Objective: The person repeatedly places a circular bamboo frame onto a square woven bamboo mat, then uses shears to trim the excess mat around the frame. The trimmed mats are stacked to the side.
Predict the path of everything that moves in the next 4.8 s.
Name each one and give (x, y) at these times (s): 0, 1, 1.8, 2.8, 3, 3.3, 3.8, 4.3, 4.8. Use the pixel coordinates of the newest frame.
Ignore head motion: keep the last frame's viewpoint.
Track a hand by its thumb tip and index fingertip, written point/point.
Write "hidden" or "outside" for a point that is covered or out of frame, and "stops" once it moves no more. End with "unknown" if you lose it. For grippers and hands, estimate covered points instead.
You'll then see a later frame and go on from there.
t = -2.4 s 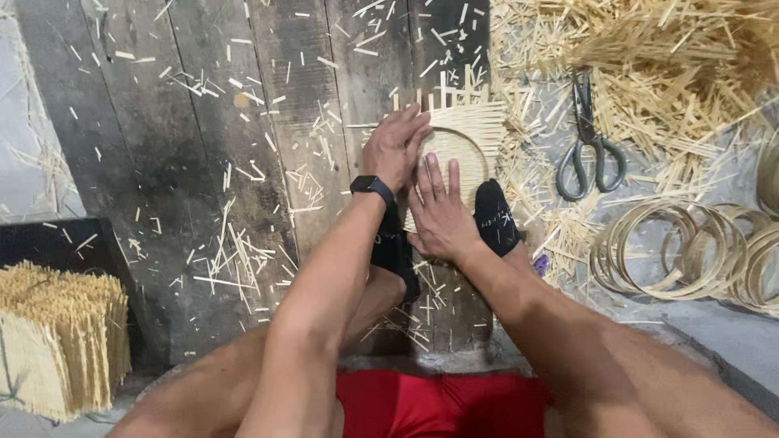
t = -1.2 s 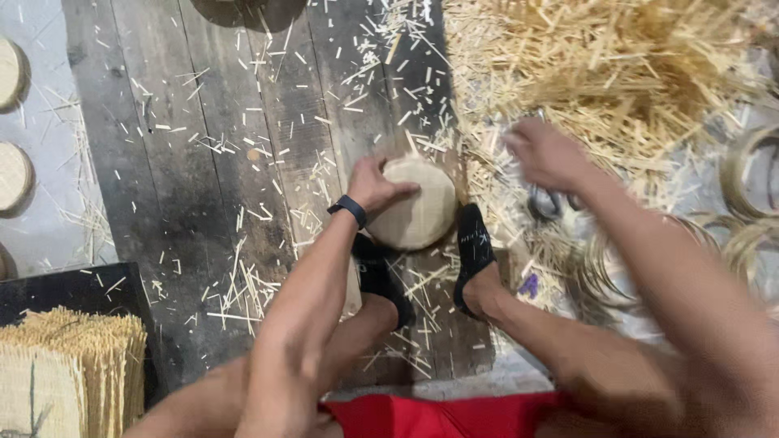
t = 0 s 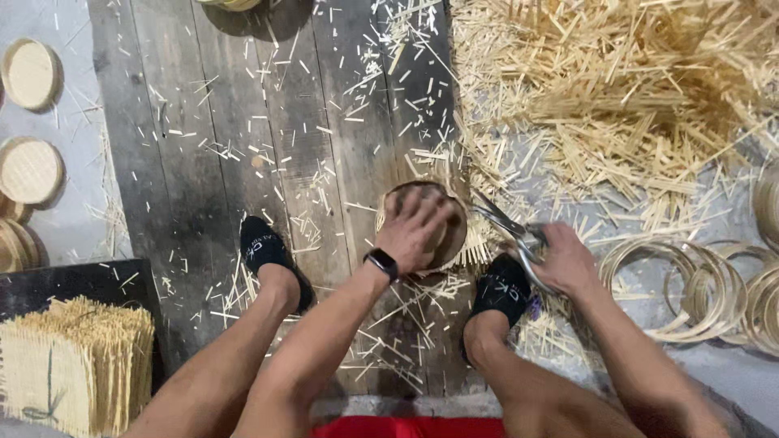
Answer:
large metal shears: (521, 236) (486, 208) (484, 205) (488, 208) (508, 216) (484, 207) (486, 205) (483, 206) (474, 208)
round wooden mold: (426, 226) (429, 235) (427, 225) (430, 230) (426, 232) (425, 232) (426, 232) (428, 236) (426, 244)
bamboo ring frame: (426, 226) (427, 235) (427, 225) (430, 230) (426, 232) (425, 232) (426, 232) (428, 236) (426, 244)
left hand: (440, 253)/(440, 199) (436, 260)/(434, 203) (448, 246)/(416, 199) (453, 256)/(419, 203) (440, 264)/(429, 205) (435, 268)/(433, 206) (437, 263)/(434, 208) (421, 276)/(451, 223) (419, 280)/(456, 249)
right hand: (512, 253)/(538, 233) (513, 218)/(525, 210) (503, 225)/(524, 207) (518, 216)/(525, 210) (516, 218)/(529, 210) (513, 215)/(519, 205) (519, 212)/(526, 208) (511, 213)/(527, 208) (504, 215)/(518, 207)

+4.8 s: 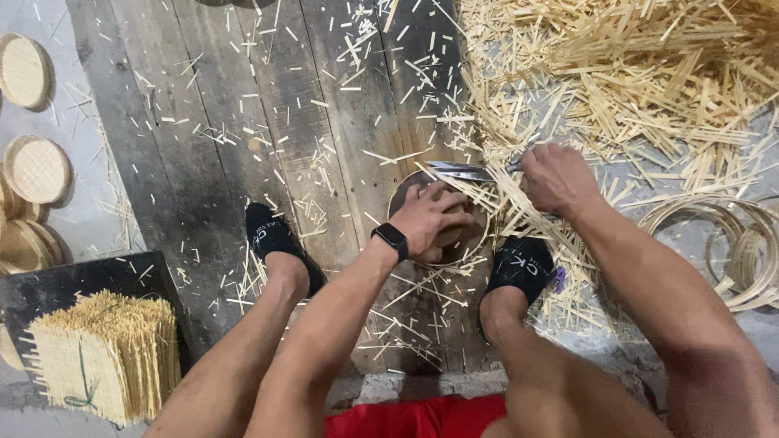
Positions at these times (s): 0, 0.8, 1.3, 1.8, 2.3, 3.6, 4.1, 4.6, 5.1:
large metal shears: (489, 174) (593, 122) stops
round wooden mold: (439, 217) (451, 209) (454, 212) (453, 212) (450, 209) (491, 213) (512, 216) (419, 190) (419, 206)
woven bamboo mat: hidden hidden hidden hidden hidden (416, 197) outside hidden hidden
bamboo ring frame: (439, 217) (452, 208) (454, 211) (454, 211) (449, 207) (416, 197) outside hidden hidden
stack of woven bamboo mats: (103, 355) (103, 355) (103, 355) (103, 355) (103, 355) (103, 355) (103, 355) (103, 355) (75, 337)
left hand: (433, 255)/(472, 220) (430, 159)/(424, 159) (436, 163)/(429, 158) (434, 162)/(425, 157) (406, 208)/(397, 210) (377, 178)/(377, 178) (258, 2)/(282, 9) (387, 187)/(383, 178) (136, 307)/(122, 304)
right hand: (525, 179)/(539, 169) (487, 190)/(493, 185) (487, 190)/(493, 190) (488, 190)/(495, 184) (495, 210)/(498, 211) (520, 216)/(499, 202) (542, 217)/(522, 204) (475, 177)/(465, 177) (567, 207)/(567, 216)

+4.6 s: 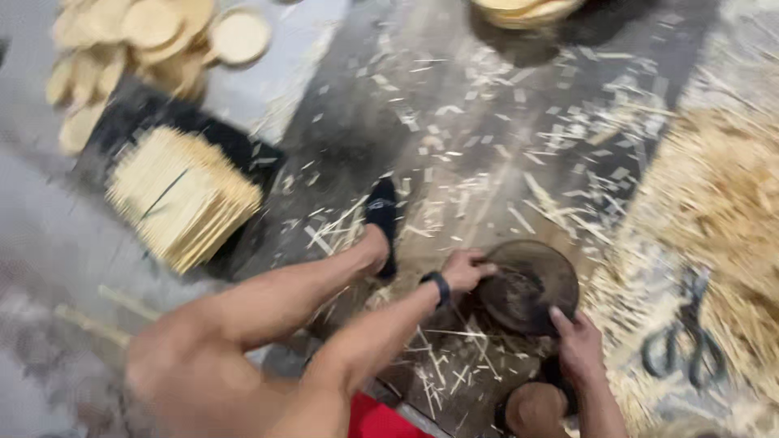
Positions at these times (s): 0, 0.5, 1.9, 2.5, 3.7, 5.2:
large metal shears: (686, 322) (686, 322) (737, 428) (418, 173) (658, 354) (654, 364)
stack of woven bamboo mats: (183, 197) (184, 183) (276, 127) (367, 131) (362, 134) (356, 148)
left hand: (489, 263)/(484, 253) (236, 197)/(229, 186) (368, 269)/(366, 252) (376, 148)/(357, 134) (318, 138)/(325, 112) (298, 126)/(293, 128)
right hand: (565, 308)/(550, 302) (610, 385)/(602, 392) (676, 428)/outside (411, 185)/(434, 214) (626, 355)/(650, 370) (590, 360)/(589, 361)

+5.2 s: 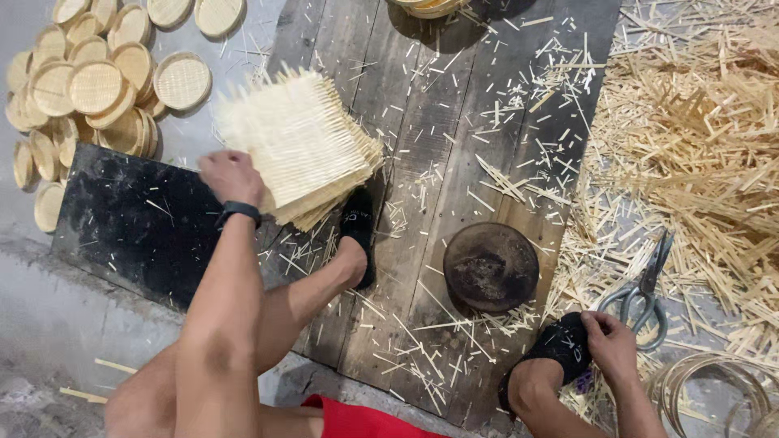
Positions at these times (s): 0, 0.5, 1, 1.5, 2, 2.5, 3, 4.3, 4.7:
woven bamboo mat: (292, 140) (492, 247) (487, 274) (494, 260) (493, 259) (488, 261) (500, 255) stops
bamboo ring frame: hidden hidden hidden hidden hidden hidden outside outside (580, 384)
left hand: (242, 156)/(238, 159) (420, 226)/(421, 227) (446, 263)/(439, 251) (450, 253)/(433, 232) (467, 311)/(500, 277) (467, 318)/(493, 277) (506, 300)/(512, 266) (600, 304)/(613, 349) (531, 234)/(534, 289)
right hand: (584, 313)/(585, 315) (563, 274)/(551, 274) (530, 287)/(544, 278) (534, 280)/(552, 266) (529, 284)/(546, 271) outside outside (626, 367)/(638, 355) (539, 294)/(542, 280)

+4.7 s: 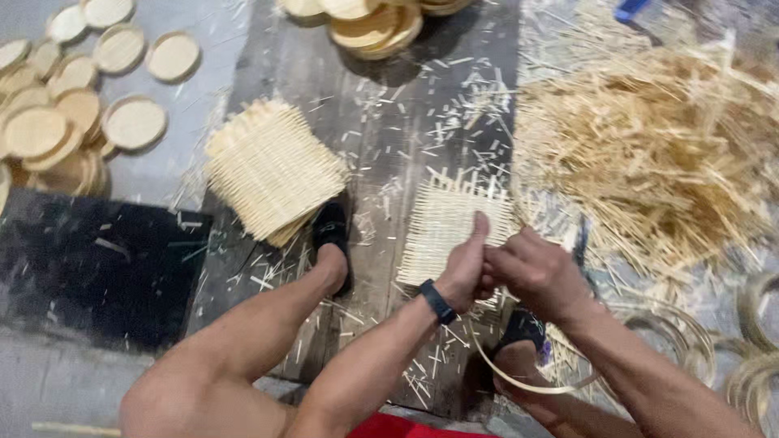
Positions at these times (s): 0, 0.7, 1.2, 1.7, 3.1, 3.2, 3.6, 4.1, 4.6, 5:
bamboo ring frame: (533, 328) (465, 256) (467, 239) (478, 251) (451, 259) stops
left hand: (478, 215)/(487, 260) (426, 197)/(417, 213) (414, 195)/(420, 211) (411, 205)/(429, 221) (411, 251)/(406, 243) (412, 252)/(406, 246) stops
right hand: (492, 262)/(492, 250) (523, 209)/(533, 235) (538, 221)/(521, 242) (546, 229)/(535, 255) (494, 256)/(498, 251) (495, 255)/(499, 250) (493, 252)/(495, 250) (496, 252)/(501, 250) (496, 255)/(498, 252) (496, 249)/(501, 250)

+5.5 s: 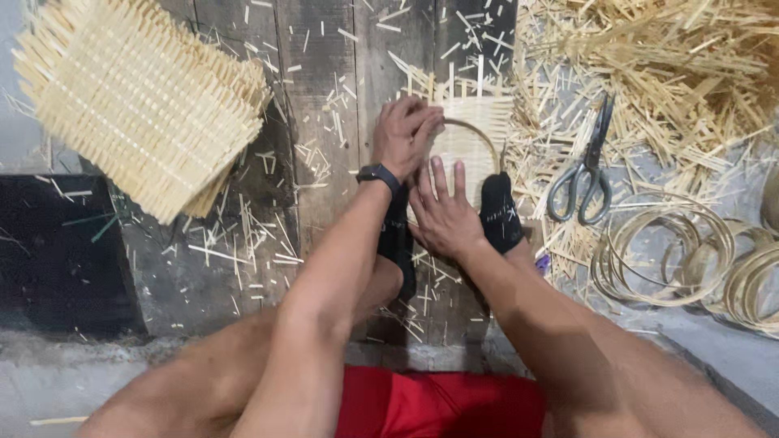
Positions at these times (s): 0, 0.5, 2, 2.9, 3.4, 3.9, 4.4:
large metal shears: (589, 162) (589, 162) (575, 162) (522, 174) (515, 164) stops
round wooden mold: hidden hidden (425, 196) (444, 174) (448, 180) (451, 193) (449, 184)
woven bamboo mat: (460, 156) (457, 157) (431, 194) (452, 175) (453, 180) (456, 196) (454, 182)
bamboo ring frame: (453, 170) (450, 173) (425, 196) (444, 174) (448, 180) (451, 193) (449, 184)
left hand: (438, 120)/(438, 110) (435, 121)/(438, 113) (444, 221)/(409, 167) (469, 204)/(447, 149) (457, 219)/(465, 159) (436, 230)/(475, 181) (461, 210)/(451, 157)
right hand: (409, 226)/(413, 182) (413, 220)/(416, 183) (550, 199)/(584, 183) (528, 186)/(551, 177) (516, 182)/(548, 170) (516, 184)/(544, 172) (527, 180)/(546, 169)

